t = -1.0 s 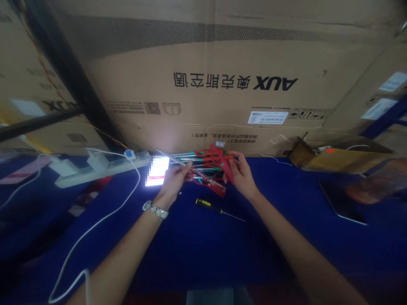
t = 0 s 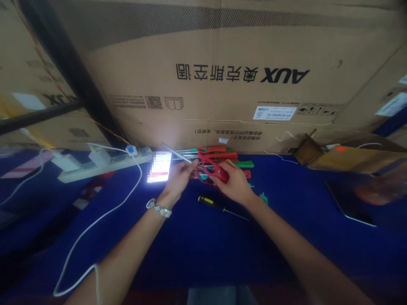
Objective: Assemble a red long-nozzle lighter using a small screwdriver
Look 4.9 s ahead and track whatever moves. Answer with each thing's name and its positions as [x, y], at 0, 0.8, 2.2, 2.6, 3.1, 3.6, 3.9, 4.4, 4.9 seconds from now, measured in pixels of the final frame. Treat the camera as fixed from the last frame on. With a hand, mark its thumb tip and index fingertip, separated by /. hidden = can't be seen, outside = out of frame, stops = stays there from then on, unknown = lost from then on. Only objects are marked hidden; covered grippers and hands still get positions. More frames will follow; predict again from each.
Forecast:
red long-nozzle lighter: [205, 172] [203, 168] [213, 176] [209, 176] [207, 175] stops
red lighter casing half: [214, 168] [212, 167] [219, 160] [220, 168] [215, 177] stops
left hand: [202, 160]/[198, 168] [201, 159]/[199, 168] [210, 164]/[207, 170] [204, 162]/[201, 171] [202, 162]/[199, 167] [201, 161]/[198, 166] [201, 162]/[200, 165] [203, 163]/[202, 166] [203, 160]/[205, 168]
right hand: [212, 176]/[213, 170] [214, 174]/[214, 170] [209, 172]/[215, 170] [214, 178]/[217, 162] [210, 188]/[212, 167] [213, 186]/[212, 169] [212, 183]/[213, 164] [207, 186]/[212, 163] [208, 184]/[214, 166]

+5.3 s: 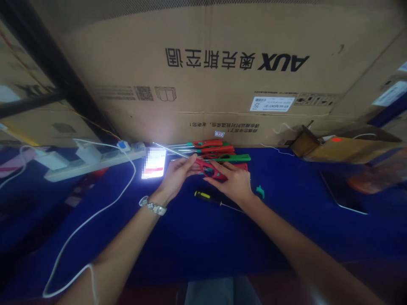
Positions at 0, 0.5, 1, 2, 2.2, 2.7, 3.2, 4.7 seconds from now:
red long-nozzle lighter: [203, 167] [206, 167] [205, 167] [207, 167] [206, 165] [201, 163] [195, 167] [198, 175]
left hand: [199, 155]/[201, 160] [202, 163]/[204, 158] [200, 163]/[202, 161] [203, 163]/[204, 159] [204, 163]/[206, 161] [197, 152]/[199, 156] [186, 143]/[190, 153] [186, 142]/[196, 158]
right hand: [204, 178]/[210, 161] [208, 173]/[217, 170] [209, 173]/[210, 166] [207, 172]/[204, 165] [206, 171]/[203, 164] [206, 175]/[202, 176] [202, 181]/[209, 191] [205, 195]/[206, 188]

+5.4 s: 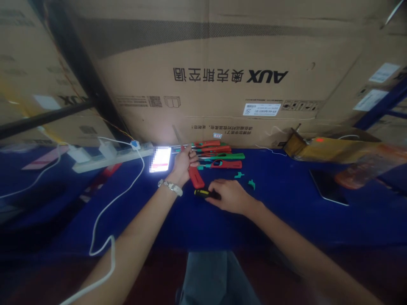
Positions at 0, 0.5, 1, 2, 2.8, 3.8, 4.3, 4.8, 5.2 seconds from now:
red long-nozzle lighter: [193, 169] [196, 173] [196, 173] [174, 177] [192, 173] [193, 171] [194, 172] [193, 170] [196, 169]
small black and yellow screwdriver: [213, 195] [220, 152] [212, 158] [200, 169] [215, 176] stops
left hand: [196, 140]/[190, 151] [204, 149]/[203, 160] [207, 151]/[202, 160] [192, 171]/[181, 174] [200, 175]/[196, 177] [196, 182]/[194, 174] [196, 182]/[194, 176] [204, 172]/[197, 172] [204, 168]/[200, 177]
right hand: [209, 198]/[213, 194] [215, 151]/[223, 150] unknown

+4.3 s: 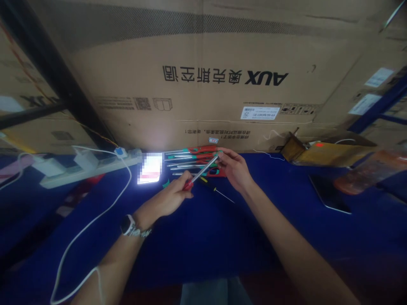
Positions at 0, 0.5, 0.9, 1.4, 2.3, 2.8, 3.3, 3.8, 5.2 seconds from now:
red long-nozzle lighter: [188, 185] [187, 182] [191, 181] [193, 179] [195, 179] stops
small green nozzle collar: [218, 156] [223, 151] [223, 150] [220, 152] [221, 154] [220, 155] hidden hidden [205, 176]
left hand: [191, 196]/[189, 189] [201, 185]/[192, 185] [200, 180]/[196, 190] [199, 179]/[194, 191] [199, 181]/[197, 189] [196, 181]/[193, 191] [196, 182]/[194, 190] [196, 181]/[194, 186] [189, 182]/[188, 187]
right hand: [219, 153]/[219, 150] [221, 152]/[221, 148] [219, 152]/[221, 148] [222, 148]/[217, 149] [224, 143]/[221, 154] [221, 149]/[223, 157] [218, 147]/[228, 159] [218, 146]/[226, 158] [199, 172]/[189, 172]

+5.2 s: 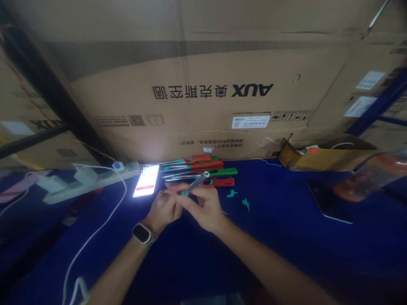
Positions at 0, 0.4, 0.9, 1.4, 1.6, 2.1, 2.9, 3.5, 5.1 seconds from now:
red long-nozzle lighter: [183, 194] [182, 188] [184, 189] [183, 191] [186, 187] [186, 188] [189, 190] [189, 191] [188, 187]
small green nozzle collar: [185, 193] [186, 191] [187, 189] [188, 187] [201, 177] [202, 177] [196, 183] [197, 183] [193, 169]
left hand: [178, 195]/[178, 199] [192, 190]/[190, 188] [192, 191]/[190, 182] [190, 196]/[190, 178] [191, 192]/[190, 182] [189, 190]/[187, 191] [192, 190]/[195, 196] [192, 194]/[192, 188] unknown
right hand: [179, 190]/[169, 190] [189, 176]/[190, 179] [183, 184]/[185, 184] [178, 193]/[182, 192] [192, 178]/[193, 180] [192, 177]/[196, 182] [193, 177]/[199, 182] [191, 176]/[200, 182] [187, 182]/[188, 186]

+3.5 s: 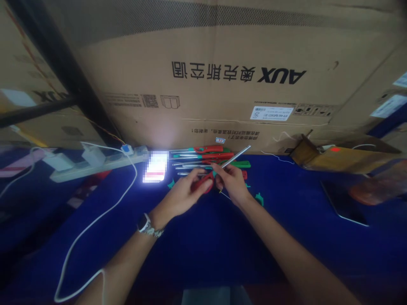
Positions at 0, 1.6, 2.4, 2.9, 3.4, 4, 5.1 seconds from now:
red long-nozzle lighter: [205, 180] [206, 176] [204, 170] [197, 177] [194, 180] [197, 184] [205, 189]
small black and yellow screwdriver: [219, 190] [219, 190] [219, 190] [214, 186] [217, 183] [240, 173] [238, 166]
small green nozzle collar: [214, 173] [211, 158] [192, 161] [188, 163] [186, 162] [185, 167] hidden
right hand: [210, 164]/[216, 172] [206, 171]/[204, 176] [214, 186]/[210, 178] [213, 188]/[210, 179] [218, 185]/[219, 184] [229, 162]/[234, 171] [225, 162]/[227, 163]

